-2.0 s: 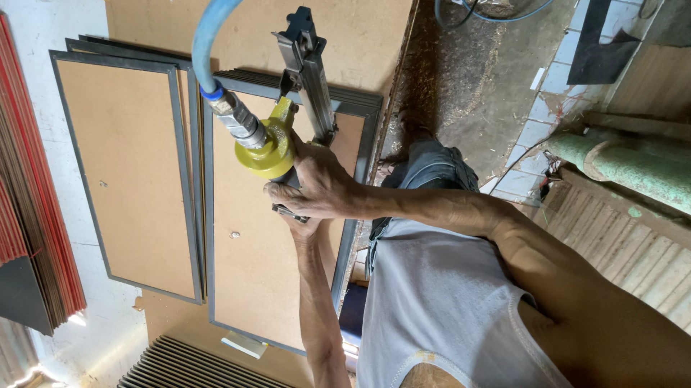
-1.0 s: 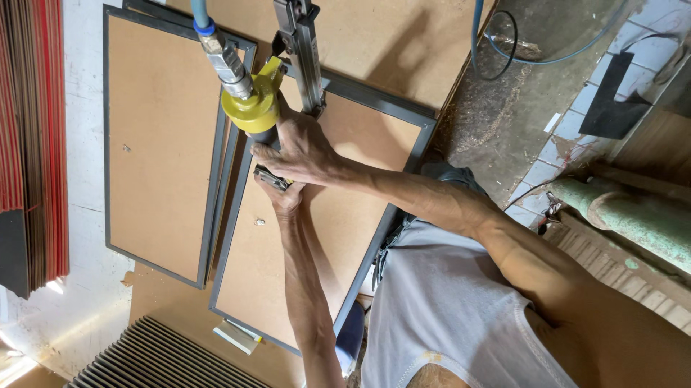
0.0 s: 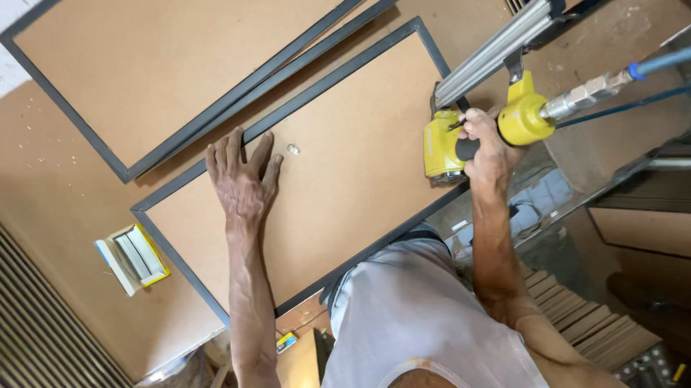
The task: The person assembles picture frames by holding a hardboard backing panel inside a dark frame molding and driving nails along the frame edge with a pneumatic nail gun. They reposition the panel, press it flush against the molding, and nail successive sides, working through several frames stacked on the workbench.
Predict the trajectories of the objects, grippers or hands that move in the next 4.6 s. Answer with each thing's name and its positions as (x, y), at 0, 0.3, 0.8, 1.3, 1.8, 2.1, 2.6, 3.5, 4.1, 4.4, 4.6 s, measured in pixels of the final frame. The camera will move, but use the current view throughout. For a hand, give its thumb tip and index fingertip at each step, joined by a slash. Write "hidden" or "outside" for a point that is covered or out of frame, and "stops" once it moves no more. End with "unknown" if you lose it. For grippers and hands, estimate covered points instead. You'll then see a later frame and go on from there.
yellow pneumatic nail gun: (484, 116) (474, 78) (455, 47) (381, 97) (369, 93) (357, 103) (269, 129) (261, 141) (144, 158) (162, 191) (194, 230)
left hand: (278, 157)/(267, 137) (289, 149)/(277, 132) (295, 150)/(283, 134) (296, 142)/(289, 129) (300, 139)/(290, 124) (294, 133)/(275, 109) (215, 162)/(202, 155) (218, 222)/(165, 214) (255, 281)/(224, 269) (252, 278)/(221, 266) (251, 277)/(217, 266)
right hand: (474, 121)/(493, 113) (472, 98)/(478, 89) (452, 67)/(459, 53) (393, 130)/(392, 103) (385, 124)/(381, 101) (378, 137)/(375, 110) (297, 164)/(282, 143) (295, 175)/(285, 164) (179, 180)/(183, 168) (201, 219)/(202, 205) (228, 258)/(228, 245)

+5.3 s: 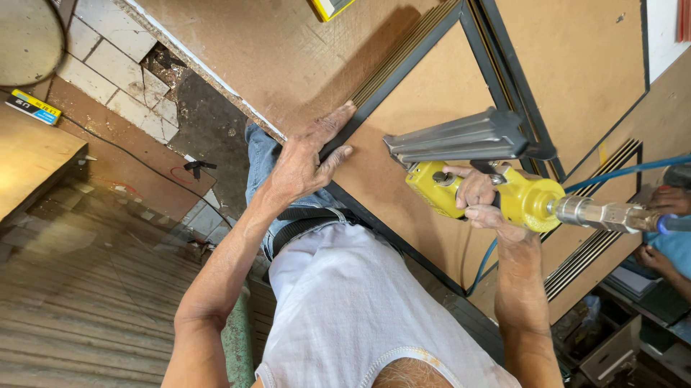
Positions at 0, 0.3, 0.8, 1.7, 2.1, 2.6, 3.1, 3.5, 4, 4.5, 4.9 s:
yellow pneumatic nail gun: (480, 175) (480, 199) (476, 236) (470, 253) (485, 284) (485, 279) (501, 304) (501, 304) (516, 290) (468, 263) (474, 273)
dark picture frame with hardboard backing: (437, 162) (437, 162) (437, 162) (437, 162) (437, 162) (437, 162) (437, 162) (437, 162) (446, 202) (438, 179) (438, 188)
left hand: (351, 152)/(350, 108) (355, 202)/(359, 140) (342, 220)/(361, 148) (344, 217)/(371, 152) (379, 242)/(406, 188) (374, 242)/(405, 187) (393, 257)/(423, 218) (391, 253)/(419, 214) (386, 232)/(394, 212) (342, 61)/(302, 19) (364, 22)/(350, 34)
right hand: (469, 211)/(488, 213) (480, 229)/(493, 229) (468, 261)/(484, 242) (480, 286)/(483, 273) (495, 308)/(501, 297) (506, 315)/(506, 300) (518, 341)/(519, 323) (518, 334)/(516, 320) (507, 301)/(512, 300) (460, 267)/(463, 265) (457, 268)/(463, 273)

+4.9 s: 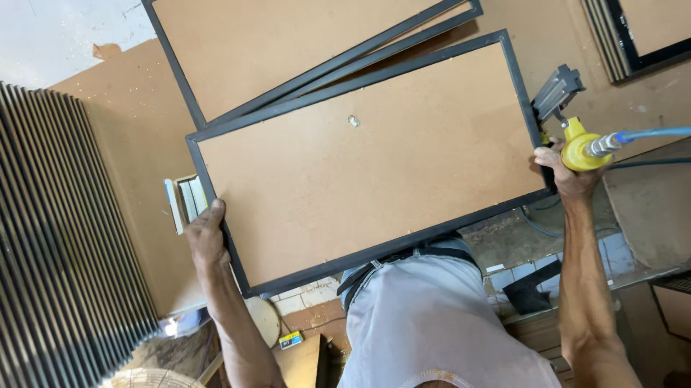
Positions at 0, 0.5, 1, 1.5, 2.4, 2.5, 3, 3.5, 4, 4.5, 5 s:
yellow pneumatic nail gun: (567, 127) (554, 123) (565, 129) (581, 137) (573, 211) (562, 206) (487, 157) (480, 161) (480, 156) (465, 117) (458, 73)
dark picture frame with hardboard backing: (373, 167) (300, 59) (295, 21) stops
left hand: (217, 199)/(227, 205) (168, 75)/(185, 93) (168, 37)/(155, 57) (405, 141)/(396, 113) (455, 183)/(450, 122) (450, 220)/(459, 157) (422, 206)/(426, 175) (430, 205)/(431, 167) (436, 215)/(434, 171) (416, 189)/(412, 143) (400, 142)/(398, 101)
right hand: (539, 149)/(557, 141) (528, 143)/(546, 137) (544, 146)/(549, 144) (576, 154)/(581, 153) (560, 222)/(572, 208) (537, 210)/(548, 199) (459, 172)/(470, 162) (459, 172)/(476, 160) (449, 174)/(472, 162) (429, 144)/(474, 122) (422, 87)/(464, 61)

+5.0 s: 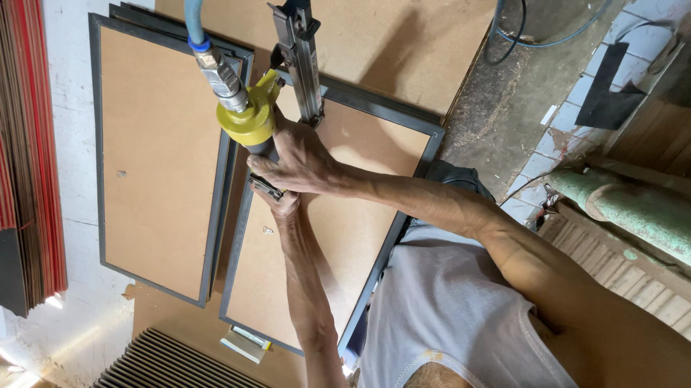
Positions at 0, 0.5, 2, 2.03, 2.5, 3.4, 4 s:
yellow pneumatic nail gun: (272, 106) (274, 105) (355, 78) (355, 75) (307, 42) (274, 151) (253, 163)
left hand: (293, 193)/(270, 156) (295, 192)/(270, 153) (269, 217)/(253, 209) (270, 215)/(253, 208) (276, 212)/(260, 206) (276, 208)/(261, 202) (274, 205)/(260, 199)
right hand: (251, 160)/(258, 105) (254, 157)/(256, 105) (354, 93)/(363, 69) (355, 90)/(362, 66) (322, 55)/(319, 31) (299, 165)/(282, 147) (275, 172)/(257, 162)

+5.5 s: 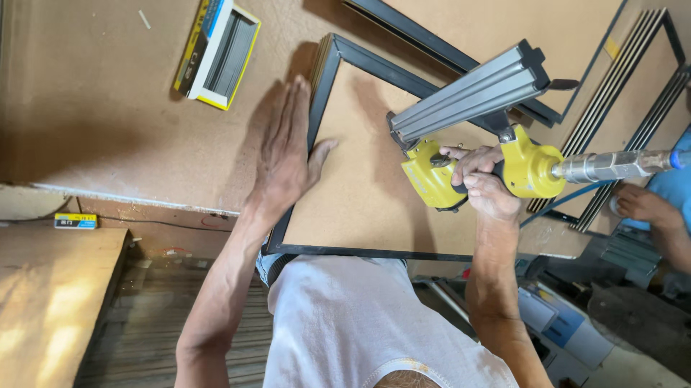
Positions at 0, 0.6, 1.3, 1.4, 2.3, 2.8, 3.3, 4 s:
yellow pneumatic nail gun: (480, 145) (443, 79) (399, 175) (398, 174) (453, 189) (450, 234) (426, 251) (473, 262)
left hand: (336, 142)/(303, 84) (311, 213)/(288, 168) (314, 205)/(291, 158) (314, 203)/(291, 156) (334, 242)/(321, 178) (334, 254)/(323, 181) (338, 244)/(332, 179) (344, 250)/(347, 192)
right hand: (474, 181)/(483, 174) (444, 125)/(462, 123) (407, 216)/(423, 212) (404, 216)/(420, 213) (465, 224)/(478, 218) (464, 257)/(469, 247) (449, 281)/(449, 265) (488, 285)/(493, 270)

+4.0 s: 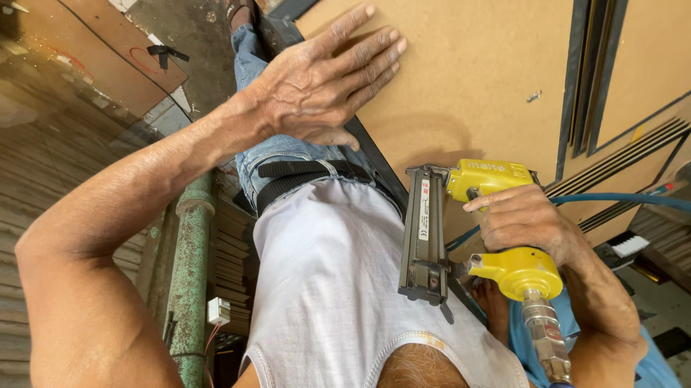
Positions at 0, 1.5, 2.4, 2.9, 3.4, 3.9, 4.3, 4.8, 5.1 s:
yellow pneumatic nail gun: (480, 226) (479, 272) (520, 263) (470, 236) (471, 252) (478, 268) (470, 258) (472, 261) (479, 213)
dark picture frame with hardboard backing: (459, 86) (459, 86) (441, 149) (520, 106) (612, 56) outside stops
left hand: (331, 145)/(397, 59) (373, 170)/(394, 161) (377, 206)/(393, 199) unknown
right hand: (485, 257)/(497, 245) (489, 306)/(494, 288) (497, 273)/(500, 276) (463, 240)/(473, 239) (465, 251)/(470, 256) (471, 264)/(475, 267) (460, 258)/(464, 260) (489, 278)/(495, 277) (497, 216)/(498, 220)

